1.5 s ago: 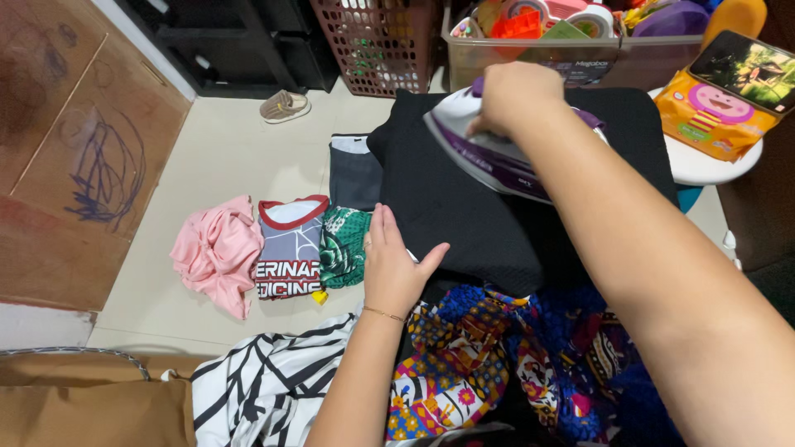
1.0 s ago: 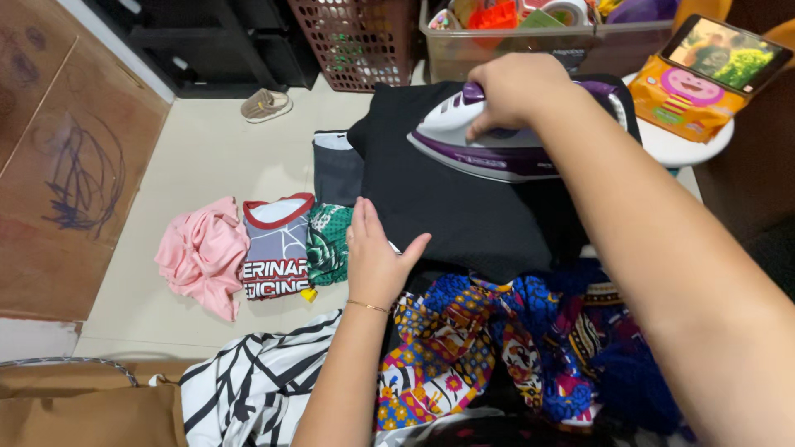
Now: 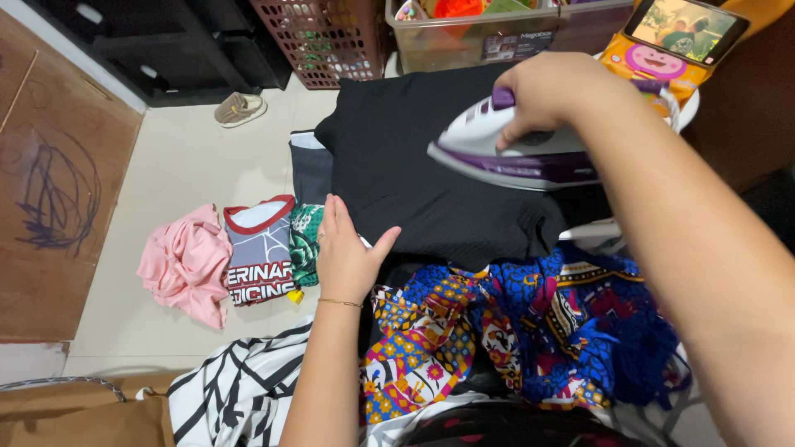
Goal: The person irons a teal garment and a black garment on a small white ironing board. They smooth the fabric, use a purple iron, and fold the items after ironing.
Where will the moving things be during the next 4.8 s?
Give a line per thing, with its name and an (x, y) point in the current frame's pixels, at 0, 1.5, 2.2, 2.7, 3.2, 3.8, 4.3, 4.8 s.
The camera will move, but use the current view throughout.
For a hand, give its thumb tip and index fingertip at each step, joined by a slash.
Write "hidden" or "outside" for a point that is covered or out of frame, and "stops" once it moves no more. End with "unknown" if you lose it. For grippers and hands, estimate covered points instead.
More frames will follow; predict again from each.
purple and white iron: (534, 144) (703, 176) (699, 132) (666, 154) (597, 162) (559, 188) (547, 193) (579, 175)
black buttoned garment: (441, 180) (487, 147) (486, 162) (480, 165) (461, 161) (448, 161) (447, 161) (454, 162)
left hand: (396, 232)/(334, 196) (531, 224)/(512, 170) (465, 242)/(454, 191) (414, 224)/(405, 197) (476, 214)/(453, 163) (444, 248)/(413, 175) (444, 266)/(413, 178) (445, 263)/(419, 178)
right hand: (505, 153)/(506, 100) (684, 171)/(721, 130) (707, 142)/(749, 120) (667, 161)/(706, 111) (576, 164)/(598, 114) (553, 196)/(533, 152) (536, 197)/(530, 152) (554, 175)/(586, 128)

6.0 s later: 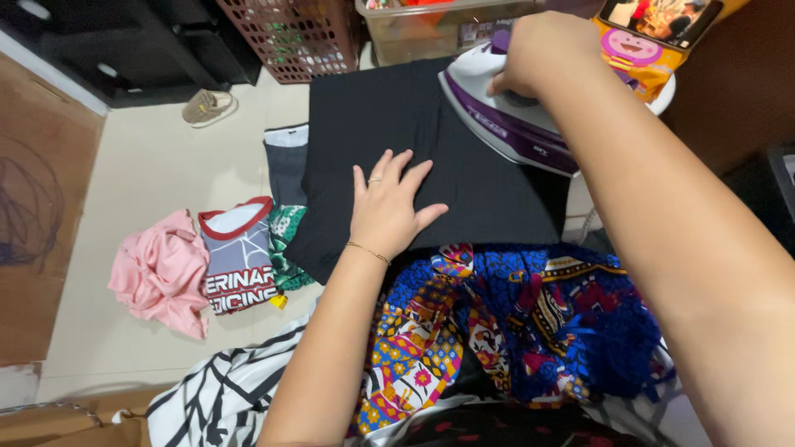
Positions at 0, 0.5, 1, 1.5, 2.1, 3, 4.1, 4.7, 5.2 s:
purple and white iron: (522, 112) (540, 117) (559, 183) (570, 202) (576, 183) (493, 90) (482, 70) (532, 131) (566, 154)
left hand: (444, 211)/(426, 165) (445, 210)/(418, 161) (417, 193)/(419, 163) (426, 197)/(429, 170) (444, 210)/(414, 153) (454, 221)/(420, 156) (456, 228)/(425, 168) (447, 200)/(408, 143) (447, 215)/(418, 161)
right hand: (492, 97)/(530, 57) (516, 121)/(526, 61) (546, 194)/(540, 145) (563, 221)/(558, 173) (545, 178)/(578, 130) (468, 91)/(478, 31) (457, 64)/(477, 12) (525, 139)/(515, 93) (543, 159)/(553, 99)

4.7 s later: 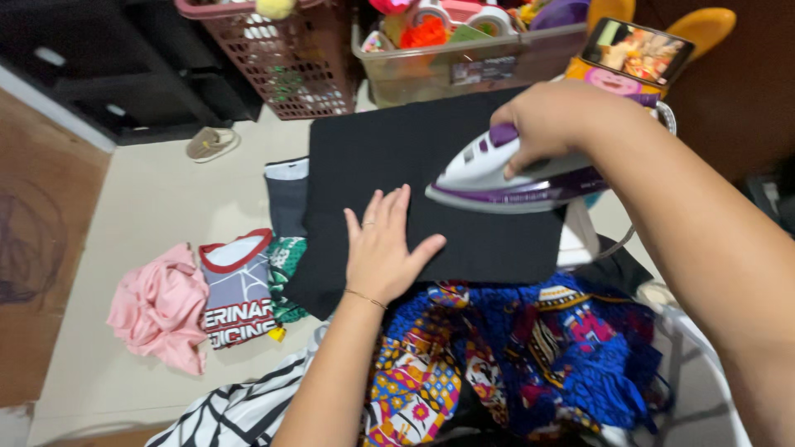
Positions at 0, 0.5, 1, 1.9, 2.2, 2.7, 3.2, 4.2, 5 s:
purple and white iron: (522, 171) (553, 193) (559, 138) (543, 138) (546, 146) (544, 212) (558, 232) (514, 111) (635, 163)
left hand: (443, 239)/(404, 184) (443, 252)/(414, 200) (449, 258)/(413, 196) (451, 262)/(409, 195) (452, 263)/(404, 192) (414, 232)/(411, 200) (423, 239)/(412, 202) (440, 248)/(410, 203) (441, 252)/(426, 201)
right hand: (515, 179)/(503, 136) (533, 198)/(539, 141) (527, 134)/(550, 89) (532, 144)/(524, 94) (524, 151)/(530, 103) (539, 221)/(527, 180) (555, 240)/(543, 195) (489, 99)/(514, 53) (640, 159)/(661, 131)

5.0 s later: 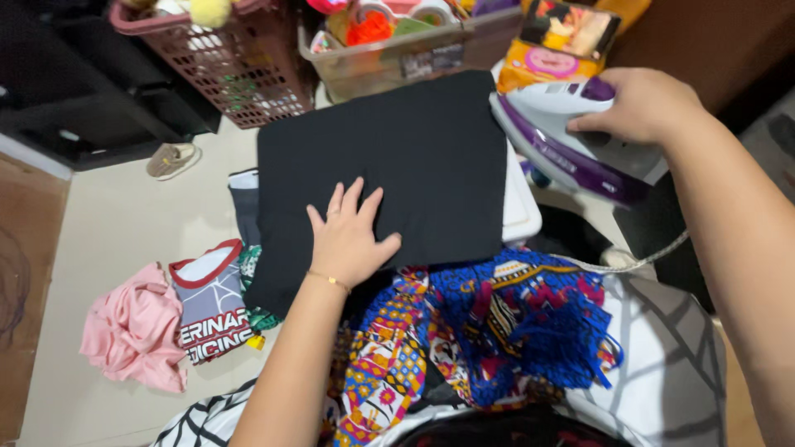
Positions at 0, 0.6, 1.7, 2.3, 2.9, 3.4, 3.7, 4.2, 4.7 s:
purple and white iron: (578, 137) (598, 200) (584, 214) (590, 202) stops
black buttoned garment: (383, 180) (387, 174) (416, 159) (392, 183) (390, 183) (395, 210) (395, 230) (390, 233) (391, 223)
left hand: (396, 241)/(377, 193) (534, 223)/(518, 167) (558, 225)/(540, 166) (470, 180)/(472, 155) (337, 289)/(335, 266) (368, 318)/(371, 312) (393, 352)/(394, 345) (332, 310)/(325, 293) (310, 294)/(309, 289)
right hand: (577, 132)/(596, 103) (607, 206)/(622, 195) (595, 246)/(595, 226) (503, 271)/(490, 233) (524, 247)/(509, 237) (569, 275)/(561, 267) (575, 305)/(573, 299) (525, 271)/(523, 242) (525, 250)/(522, 243)

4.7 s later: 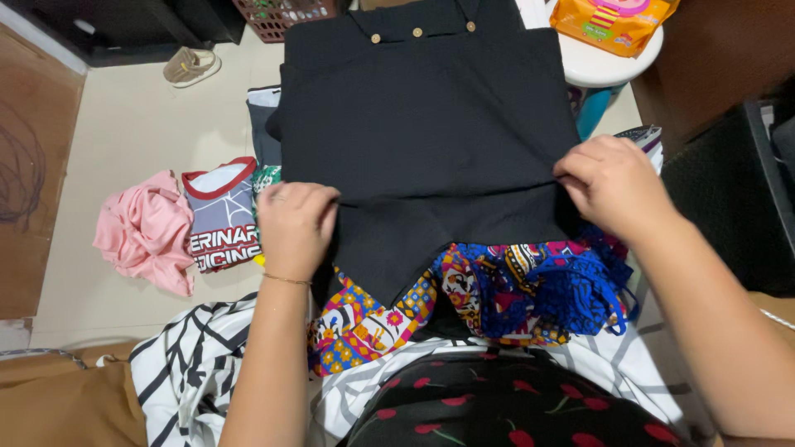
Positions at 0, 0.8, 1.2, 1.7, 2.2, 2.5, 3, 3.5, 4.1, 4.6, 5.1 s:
black buttoned garment: (429, 137) (428, 135) (432, 131) (436, 128) (450, 127) (443, 130) (424, 129) (419, 127) (431, 121) (445, 123) (423, 123)
left hand: (334, 202)/(334, 196) (350, 234)/(349, 224) (338, 135)/(334, 132) (293, 85)/(282, 82) (316, 121)/(321, 117) (332, 181)/(315, 145) (281, 158)/(274, 136) (326, 199)/(317, 182) (361, 228)/(351, 204) (321, 152)/(309, 133) (292, 110)/(282, 101)
right hand: (566, 185)/(564, 176) (561, 210)/(565, 191) (546, 74)/(552, 58) (552, 36)/(574, 44) (599, 97)/(605, 101) (590, 128)/(595, 132) (549, 183)/(571, 182) (564, 149)/(581, 150) (570, 140)/(588, 142) (616, 131)/(628, 119) (486, 139)/(487, 112)

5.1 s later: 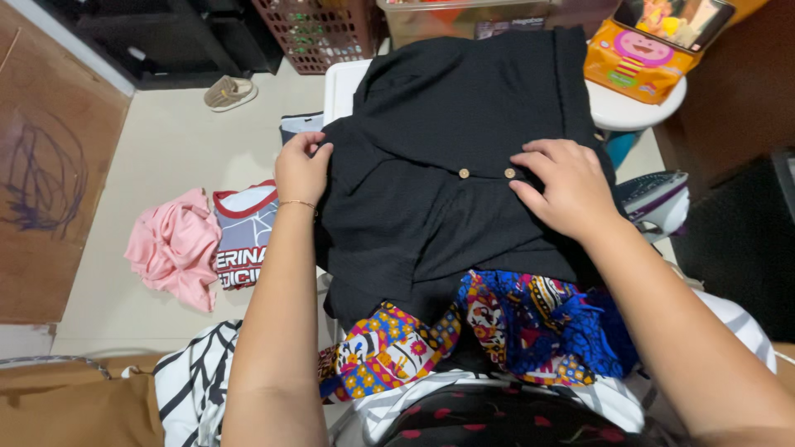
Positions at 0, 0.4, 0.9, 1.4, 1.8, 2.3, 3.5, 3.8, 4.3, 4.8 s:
black buttoned garment: (453, 168) (446, 165) (463, 166) (479, 160) (463, 167) (456, 175) (462, 183) (454, 182) (451, 185) (446, 189)
left hand: (329, 147)/(319, 138) (285, 186)/(284, 173) (431, 200)/(427, 178) (413, 188)/(410, 184) (366, 207)/(373, 195) (357, 225)/(349, 218) (373, 131)/(360, 129) (345, 108)/(338, 115) (343, 148)/(325, 131) (328, 179)/(318, 164)
right hand: (515, 188)/(517, 163) (554, 168)/(561, 162) (603, 131)/(595, 126) (689, 162)/(699, 146) (613, 195)/(623, 178) (571, 227)/(565, 212) (500, 160)/(511, 119) (498, 161)/(509, 117) (490, 168)/(518, 111) (500, 197)/(530, 139)

